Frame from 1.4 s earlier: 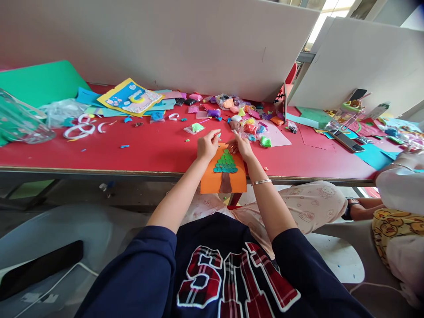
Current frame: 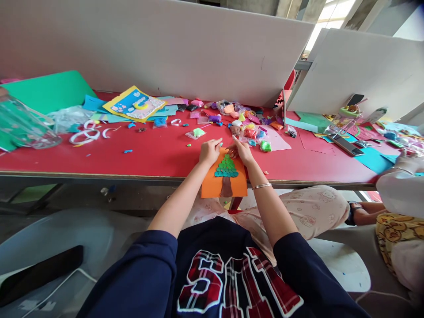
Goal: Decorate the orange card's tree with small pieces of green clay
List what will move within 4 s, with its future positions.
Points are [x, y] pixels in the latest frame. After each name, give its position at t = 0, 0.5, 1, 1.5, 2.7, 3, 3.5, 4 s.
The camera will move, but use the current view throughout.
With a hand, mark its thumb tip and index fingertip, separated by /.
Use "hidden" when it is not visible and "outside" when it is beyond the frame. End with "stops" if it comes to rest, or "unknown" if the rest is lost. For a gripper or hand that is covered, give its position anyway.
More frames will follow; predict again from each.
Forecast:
left hand: [221, 143]/[222, 139] [224, 143]/[224, 142] [227, 145]/[224, 146] [226, 145]/[224, 145] [222, 141]/[223, 140] [222, 143]/[224, 142] [222, 143]/[220, 144] [225, 146]/[227, 147]
right hand: [231, 134]/[225, 147] [231, 135]/[225, 147] [231, 134]/[228, 150] [231, 134]/[228, 149] [231, 134]/[227, 150] [231, 134]/[227, 149] [229, 135]/[227, 150] [224, 142]/[228, 151]

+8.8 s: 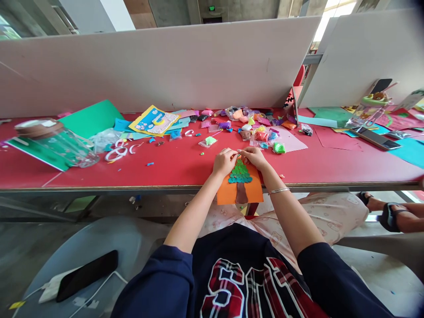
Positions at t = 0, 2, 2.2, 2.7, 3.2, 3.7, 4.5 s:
left hand: [236, 154]/[238, 155] [179, 104]/[257, 73] [247, 143]/[244, 135] [239, 154]/[238, 154] stops

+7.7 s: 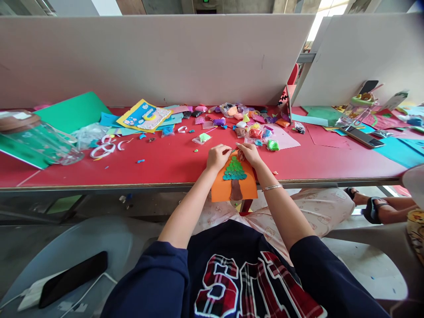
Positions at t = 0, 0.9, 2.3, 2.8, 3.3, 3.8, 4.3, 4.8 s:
tiny green clay piece: [231, 149] [240, 172] hidden hidden hidden hidden hidden hidden
left hand: [230, 149]/[232, 150] [240, 174]/[242, 175] [235, 148]/[233, 146] [234, 150]/[235, 152] [234, 151]/[234, 153] [230, 149]/[232, 150] stops

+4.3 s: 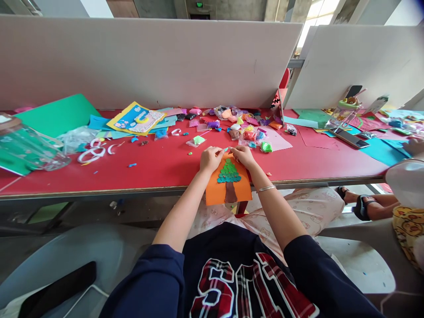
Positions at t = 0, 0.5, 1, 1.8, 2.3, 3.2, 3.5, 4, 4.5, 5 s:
tiny green clay piece: [223, 151] [223, 151] [224, 152] [224, 164] [228, 174] [228, 175] [229, 175] [228, 175] hidden hidden
left hand: [224, 149]/[224, 152] [223, 151]/[224, 151] [223, 152]/[224, 152] [225, 165]/[225, 165] [228, 175]/[229, 175] [228, 175]/[229, 176] [230, 176]/[231, 176] [229, 176]/[230, 176] [223, 174]/[227, 174] [221, 180]/[229, 175]

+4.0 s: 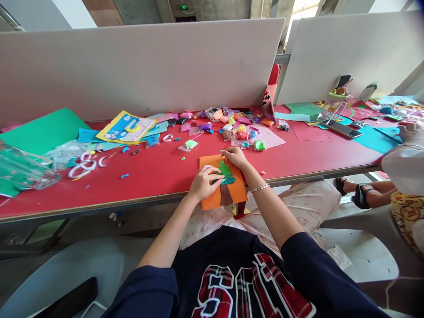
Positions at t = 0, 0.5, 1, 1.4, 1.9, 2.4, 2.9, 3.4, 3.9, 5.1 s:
left hand: [223, 178]/[225, 178] [216, 177]/[221, 176] [215, 183]/[223, 177] [214, 182]/[221, 177] [221, 155]/[220, 155] [219, 154]/[220, 156] [220, 155]/[222, 157] [212, 150]/[212, 156] [216, 152]/[217, 151] [215, 151]/[216, 152]

